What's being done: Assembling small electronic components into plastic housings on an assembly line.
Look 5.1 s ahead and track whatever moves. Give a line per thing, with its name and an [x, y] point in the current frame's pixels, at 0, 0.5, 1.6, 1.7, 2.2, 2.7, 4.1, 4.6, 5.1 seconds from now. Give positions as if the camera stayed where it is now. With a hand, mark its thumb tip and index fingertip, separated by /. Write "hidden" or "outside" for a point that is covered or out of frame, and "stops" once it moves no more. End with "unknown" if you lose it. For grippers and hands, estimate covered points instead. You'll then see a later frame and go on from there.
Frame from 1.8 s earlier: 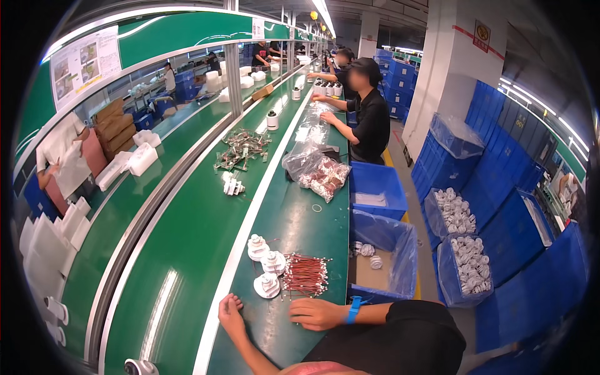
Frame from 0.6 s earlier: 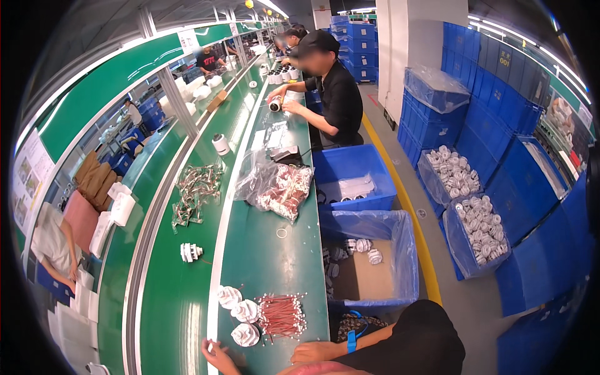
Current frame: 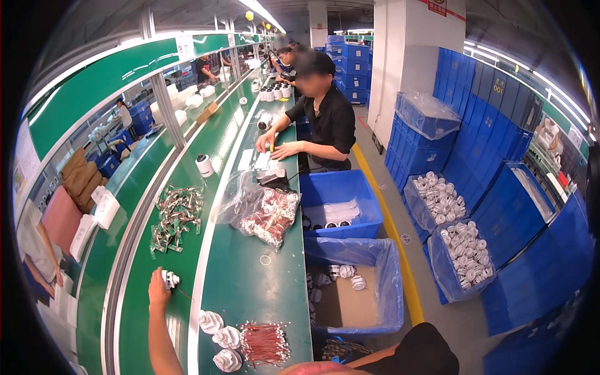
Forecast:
white round plastic housing: [169, 279] outside outside outside outside outside outside outside outside
red wire with white connectors: hidden hidden outside outside outside outside outside outside [271, 366]
left hand: [165, 290]/[159, 269] outside outside outside outside outside outside outside outside
right hand: outside outside outside outside outside outside outside outside [277, 368]/[270, 368]

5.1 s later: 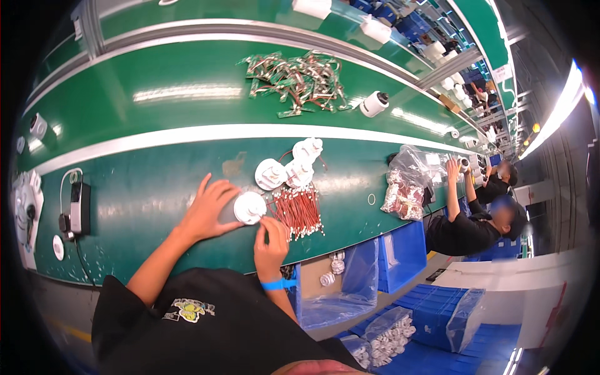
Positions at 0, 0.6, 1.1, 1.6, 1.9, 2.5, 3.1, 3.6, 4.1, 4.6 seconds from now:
white round plastic housing: [249, 207] [264, 211] stops
tangled pile of green circuit boards: [296, 80] [296, 80] [296, 80] [296, 80] [296, 80] [247, 78] [247, 79] [230, 99] [190, 140] [155, 185]
left hand: [240, 227]/[237, 189] [243, 219]/[243, 204] [234, 191]/[232, 188] [232, 182]/[229, 180] [198, 153]/[196, 146] [235, 56]/[219, 62] [265, 46]/[233, 50] [232, 82]/[225, 73] [169, 128]/[173, 117] [152, 111]/[149, 99]
right hand: [262, 227]/[263, 220] [275, 252]/[277, 242] [280, 249]/[280, 239] [280, 248]/[277, 241] [264, 255]/[260, 250] [253, 266]/[251, 255] [254, 271]/[249, 262] [254, 268]/[253, 259] [263, 261]/[259, 253] [263, 258]/[260, 250]

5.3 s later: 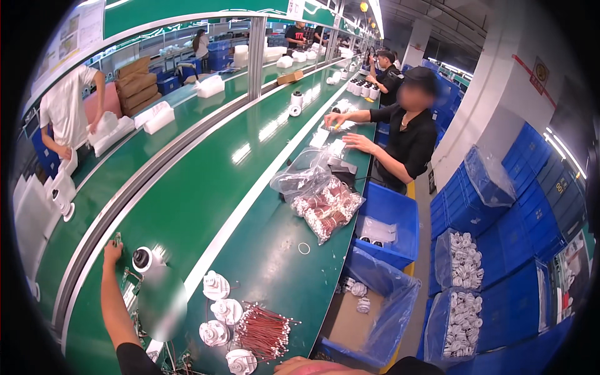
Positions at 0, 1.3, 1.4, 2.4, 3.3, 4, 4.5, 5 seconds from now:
left hand: [120, 244]/[113, 241] [130, 368]/[127, 364] [131, 366]/[129, 361] [141, 374]/[139, 371] outside outside outside outside
right hand: outside/[280, 373] [281, 364]/[275, 365] [283, 361]/[278, 362] [285, 355]/[280, 357] outside outside outside outside

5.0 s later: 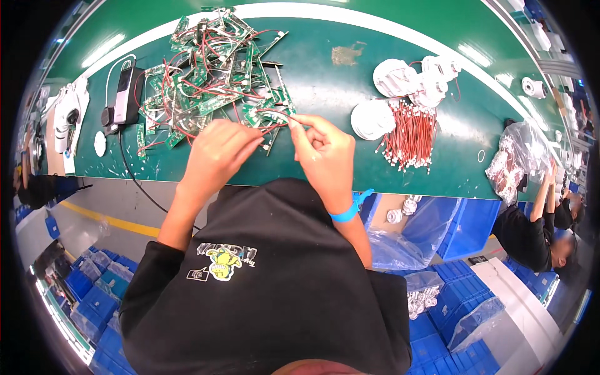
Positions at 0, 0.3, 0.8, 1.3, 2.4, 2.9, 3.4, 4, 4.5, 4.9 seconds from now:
white round plastic housing: [372, 119] [372, 119] [372, 119] [372, 119] [352, 132] stops
green circuit board pair with wires: [291, 122] [309, 144] [303, 155] [350, 164] [346, 154] [334, 161] [336, 167] [335, 172] [339, 170] [339, 165]
red wire with white connectors: hidden hidden hidden [372, 123] [382, 156] stops
left hand: [255, 143]/[255, 135] [246, 133]/[242, 107] [273, 157]/[289, 136] [343, 142]/[345, 133] [314, 116]/[332, 123] [320, 123]/[342, 125] [329, 137]/[345, 124] [328, 133]/[343, 124] [327, 139]/[342, 122] [314, 117]/[332, 110]
right hand: [292, 125]/[293, 119] [318, 122]/[306, 120] [368, 160]/[361, 146] [366, 136]/[357, 127] [393, 148]/[396, 124] [356, 146]/[359, 136] [349, 147]/[357, 144] [344, 145]/[354, 144] [344, 146]/[351, 144] [378, 170]/[392, 157]

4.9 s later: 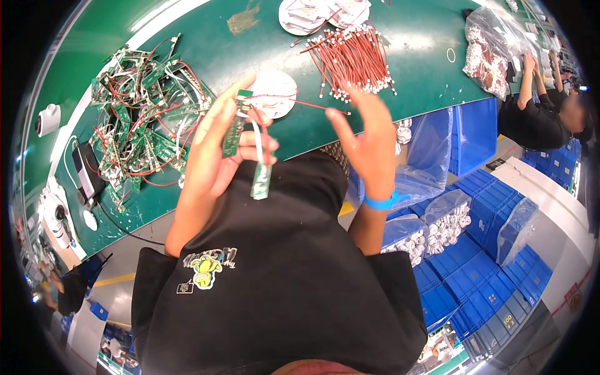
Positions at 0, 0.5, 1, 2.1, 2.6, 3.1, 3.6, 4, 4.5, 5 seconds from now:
white round plastic housing: [273, 94] [273, 94] [273, 94] [280, 111] outside [116, 10] stops
white round plastic housing: [303, 14] [303, 14] [303, 14] [303, 14] [279, 27] [264, 63] [264, 63] [264, 63] [249, 53] [234, 39]
white round plastic housing: hidden hidden hidden hidden outside outside [429, 14] [432, 27] stops
green circuit board pair with wires: [249, 142] [242, 135] [258, 139] [273, 112] [144, 2] [108, 19] stops
green circuit board pair with wires: hidden hidden hidden hidden hidden hidden hidden hidden [178, 45] [152, 27]
red wire with white connectors: [317, 106] [312, 104] [292, 97] hidden hidden hidden hidden hidden hidden hidden
left hand: [226, 101]/[251, 82] [221, 95]/[250, 79] [246, 106]/[266, 85] [286, 131]/[282, 91] outside outside [408, 29]/[425, 15] [387, 1]/outside [181, 51]/[170, 42] [149, 19]/outside
right hand: [332, 117]/[341, 96] [344, 99]/[345, 93] [276, 118]/[275, 106] [327, 75]/[320, 66] [286, 43]/[288, 36] [242, 132]/[246, 121] [260, 114]/[275, 77] [272, 85]/[282, 56] [251, 37]/[252, 29] [259, 49]/[259, 28]

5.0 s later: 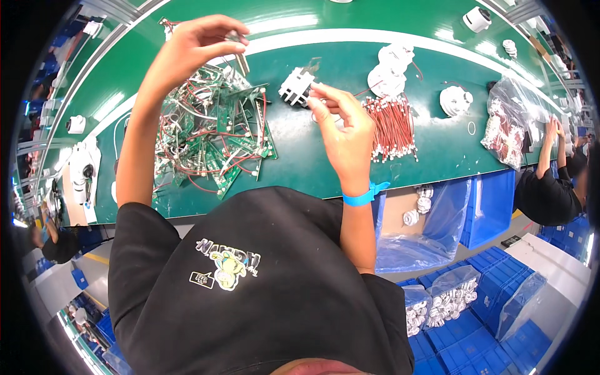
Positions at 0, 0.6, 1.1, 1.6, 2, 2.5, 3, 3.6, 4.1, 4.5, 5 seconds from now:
white round plastic housing: [297, 87] [301, 93] [298, 91] [313, 89] [306, 98] [306, 98] [306, 98] [306, 98] [306, 98] [290, 125] [299, 129]
green circuit board pair with wires: [238, 54] [265, 95] [275, 120] [253, 105] [269, 158] [279, 161] [282, 161] [267, 151] [270, 159] [272, 165] [267, 157]
left hand: [238, 47]/[247, 33] [260, 94]/[252, 79] [270, 92]/[263, 97] [235, 99]/[242, 74] [243, 123]/[270, 123] [269, 134]/[283, 124] [269, 139]/[283, 123] [249, 123]/[268, 112] [264, 133]/[278, 122] [257, 129]/[273, 131] [257, 122]/[286, 121]
right hand: [314, 101]/[318, 84] [337, 93]/[335, 82] [328, 98]/[326, 92] [327, 103]/[323, 94] [305, 120]/[298, 111] [288, 139]/[291, 131] [289, 140]/[289, 132] [313, 148]/[328, 123] [281, 140]/[282, 131] [287, 147]/[287, 144] [283, 144]/[280, 135]

